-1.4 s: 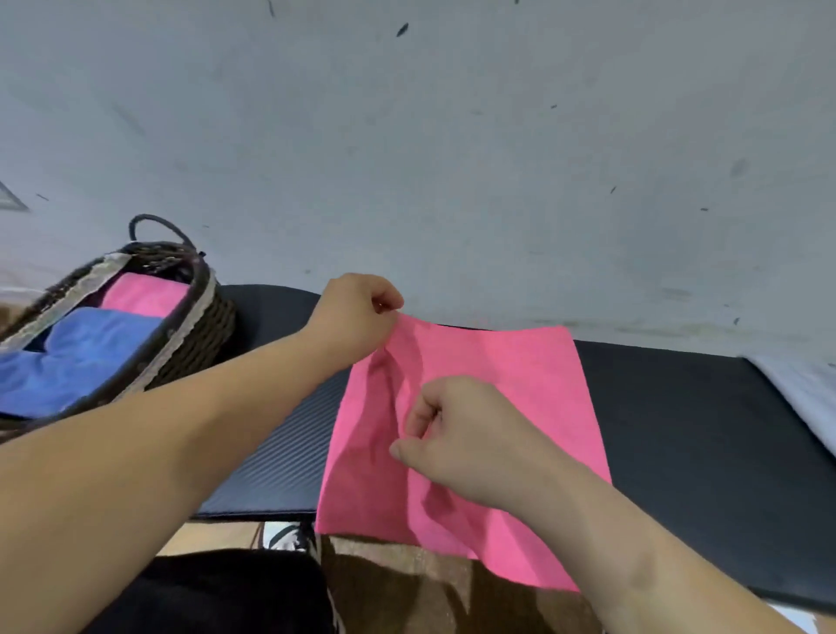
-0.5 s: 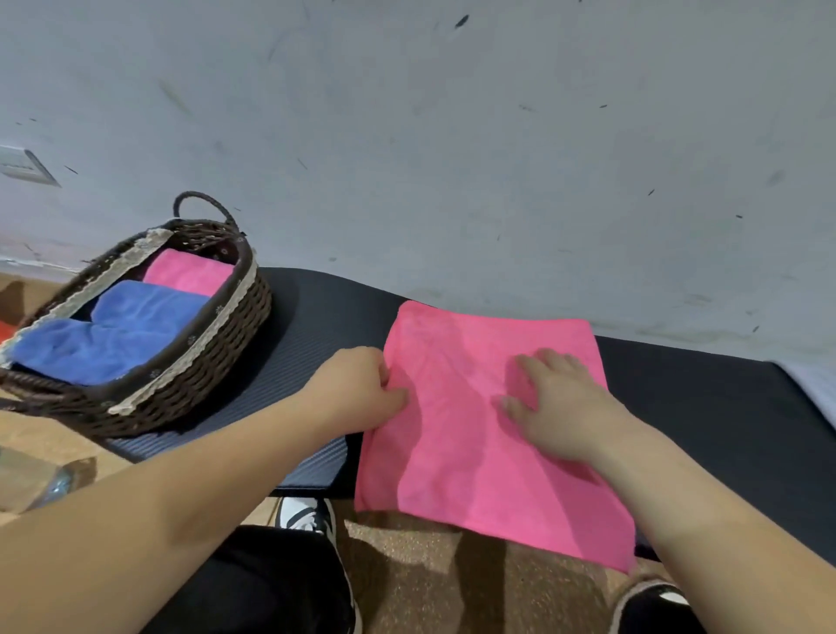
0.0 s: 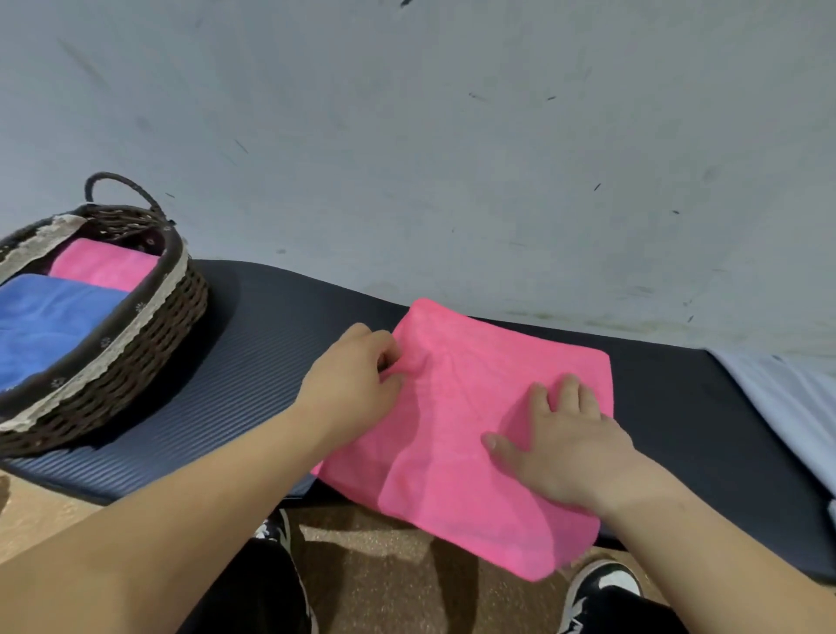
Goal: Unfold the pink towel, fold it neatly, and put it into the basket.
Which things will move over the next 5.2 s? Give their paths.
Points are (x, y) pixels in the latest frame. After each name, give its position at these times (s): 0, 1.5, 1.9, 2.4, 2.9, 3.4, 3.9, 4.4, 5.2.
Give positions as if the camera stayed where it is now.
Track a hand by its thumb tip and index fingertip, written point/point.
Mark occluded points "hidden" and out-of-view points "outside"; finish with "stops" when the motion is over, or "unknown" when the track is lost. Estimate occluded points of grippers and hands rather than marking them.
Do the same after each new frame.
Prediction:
pink towel: (473, 431) (448, 430) (459, 426) (474, 411) (494, 413) (494, 410) (506, 448) (488, 418) (467, 414)
left hand: (400, 373)/(395, 370) (329, 419)/(318, 406) (342, 368)/(343, 340) (455, 419)/(447, 346) (468, 530)/(482, 432) (422, 480)/(425, 457) (387, 461)/(394, 473) (389, 356)/(393, 362) (398, 381)/(387, 368)
right hand: (488, 428)/(539, 374) (455, 374)/(480, 335) (484, 394)/(527, 354) (516, 424)/(556, 375) (539, 469)/(566, 406) (542, 504)/(530, 462) (626, 507)/(624, 502) (578, 359)/(577, 365) (506, 426)/(520, 366)

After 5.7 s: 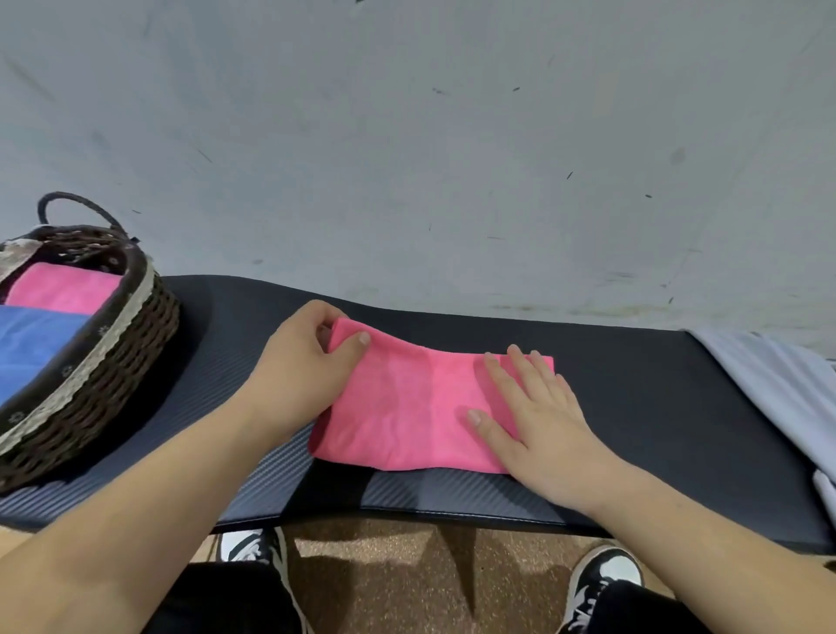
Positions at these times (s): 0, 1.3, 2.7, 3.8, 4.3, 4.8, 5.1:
pink towel: (428, 405) (539, 404) (529, 409) (538, 406) (538, 413) (532, 417) (477, 399)
left hand: (363, 331)/(354, 330) (511, 419)/(490, 368) (504, 427)/(487, 359) (522, 415)/(526, 391) (527, 439)/(517, 381) (493, 441)/(513, 398) (436, 444)/(439, 397)
right hand: (471, 409)/(483, 353) (548, 376)/(557, 383) (529, 431)/(535, 357) (527, 427)/(541, 366) (536, 392)/(533, 365) (532, 447)/(524, 403) (494, 419)/(496, 379)

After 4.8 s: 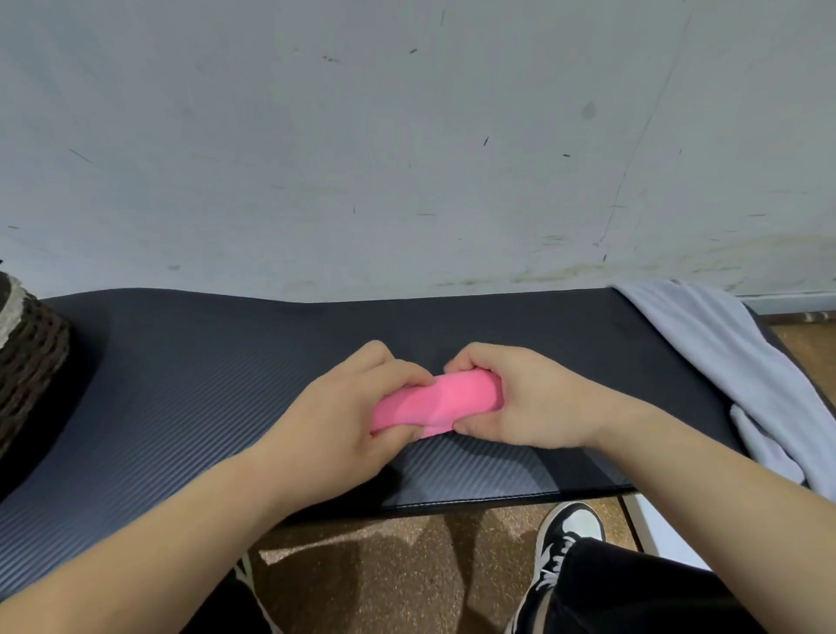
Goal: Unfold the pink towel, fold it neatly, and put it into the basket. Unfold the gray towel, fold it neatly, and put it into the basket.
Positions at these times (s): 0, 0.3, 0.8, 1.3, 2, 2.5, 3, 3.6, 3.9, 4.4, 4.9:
pink towel: (438, 403) (385, 389) (106, 392) outside outside outside stops
gray towel: (745, 373) (745, 373) (745, 373) (745, 373) (745, 373) (745, 373) (745, 373) outside outside (758, 429) (806, 465)
left hand: (418, 429)/(433, 382) (357, 442)/(356, 391) outside outside outside (53, 344)/(98, 290) (535, 367)/(562, 318) (577, 431)/(602, 387) (562, 448)/(575, 404) (617, 442)/(595, 423) (540, 365)/(529, 373)
right hand: (462, 427)/(451, 384) (416, 406)/(415, 364) (120, 401)/(100, 340) outside outside (81, 305)/(92, 324) (621, 319)/(628, 315) (702, 363)/(718, 351) (643, 364)/(660, 380) (655, 383)/(654, 392) (671, 366)/(690, 375)

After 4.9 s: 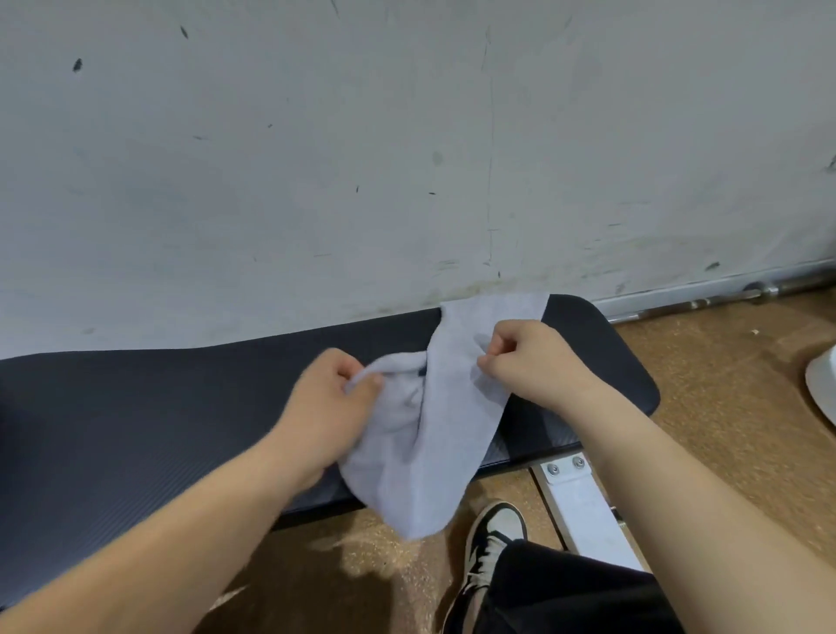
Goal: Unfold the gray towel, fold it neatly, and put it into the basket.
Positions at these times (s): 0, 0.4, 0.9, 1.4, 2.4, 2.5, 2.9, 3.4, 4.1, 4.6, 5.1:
gray towel: (438, 412) (284, 436) (238, 436) (220, 450) (129, 443) (136, 443) (151, 449) (131, 452) (124, 449) (226, 410) (233, 424)
left hand: (373, 373)/(365, 381) (178, 387)/(176, 368) (108, 398)/(123, 393) (226, 452)/(192, 399) (160, 473)/(155, 393) (132, 427)/(131, 385) (66, 416)/(59, 424) (163, 459)/(132, 405) (267, 405)/(263, 350) (316, 377)/(329, 361) (317, 398)/(337, 409)
right hand: (490, 360)/(502, 366) (359, 426)/(390, 440) (326, 434)/(360, 418) (357, 396)/(381, 350) (289, 330)/(288, 333) (272, 342)/(272, 327) (172, 423)/(203, 381) (149, 414)/(183, 357) (364, 354)/(378, 324) (415, 347)/(429, 354) (427, 383)/(438, 388)

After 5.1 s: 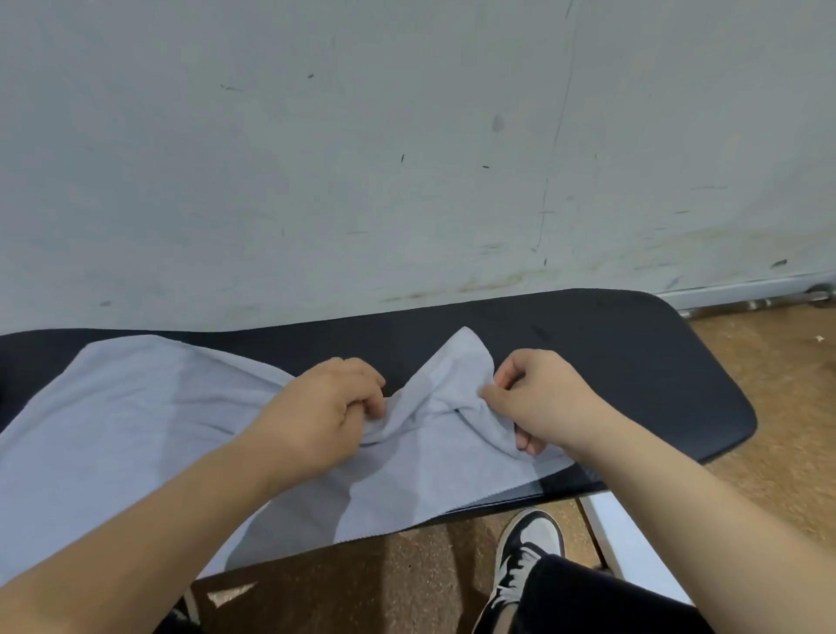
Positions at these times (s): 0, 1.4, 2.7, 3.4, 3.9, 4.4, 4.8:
gray towel: (281, 451) (328, 434) (394, 412) (488, 422) (359, 431) (321, 413) (298, 413)
left hand: (361, 401)/(384, 415) (438, 381)/(429, 355) (542, 357)/(529, 323) (563, 271)/(566, 274) (368, 271)/(376, 271) (196, 348)/(201, 361) (187, 338)/(188, 349)
right hand: (488, 390)/(501, 396) (532, 389)/(513, 368) (575, 408)/(615, 410) (664, 371)/(680, 379) (425, 377)/(444, 408) (189, 457)/(216, 467) (146, 466)/(170, 474)

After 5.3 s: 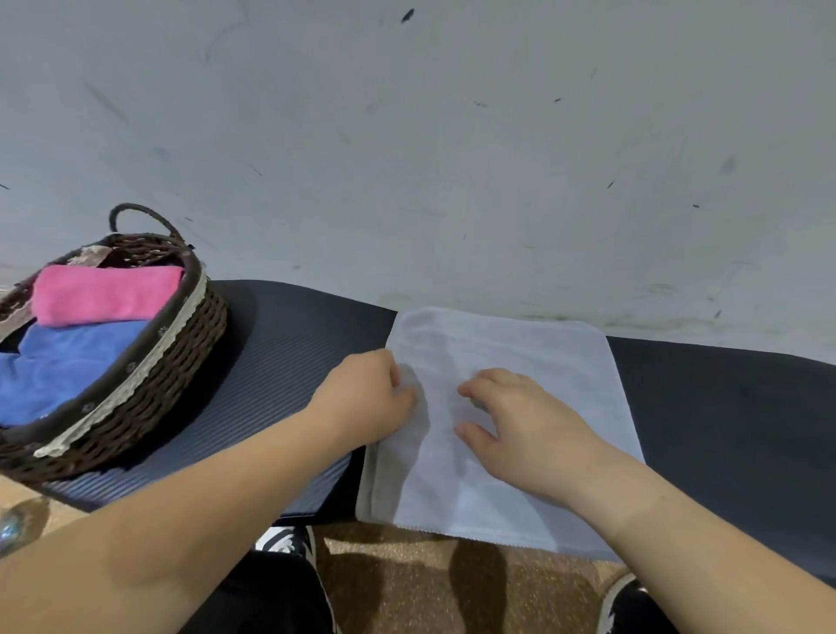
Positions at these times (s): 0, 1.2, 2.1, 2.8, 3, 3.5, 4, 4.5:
gray towel: (490, 425) (491, 429) (521, 433) (522, 426) (527, 422) (527, 451) (513, 413) (517, 412)
left hand: (409, 385)/(392, 385) (461, 465)/(429, 396) (465, 459)/(466, 394) (441, 508)/(442, 485) (419, 477)/(423, 488) (401, 423)/(393, 424) (418, 343)/(419, 349) (432, 365)/(429, 352)
right hand: (457, 419)/(458, 384) (518, 405)/(539, 358) (555, 493)/(567, 415) (605, 526)/(591, 485) (659, 516)/(638, 500) (664, 451)/(658, 465) (620, 367)/(622, 379) (605, 375)/(611, 354)

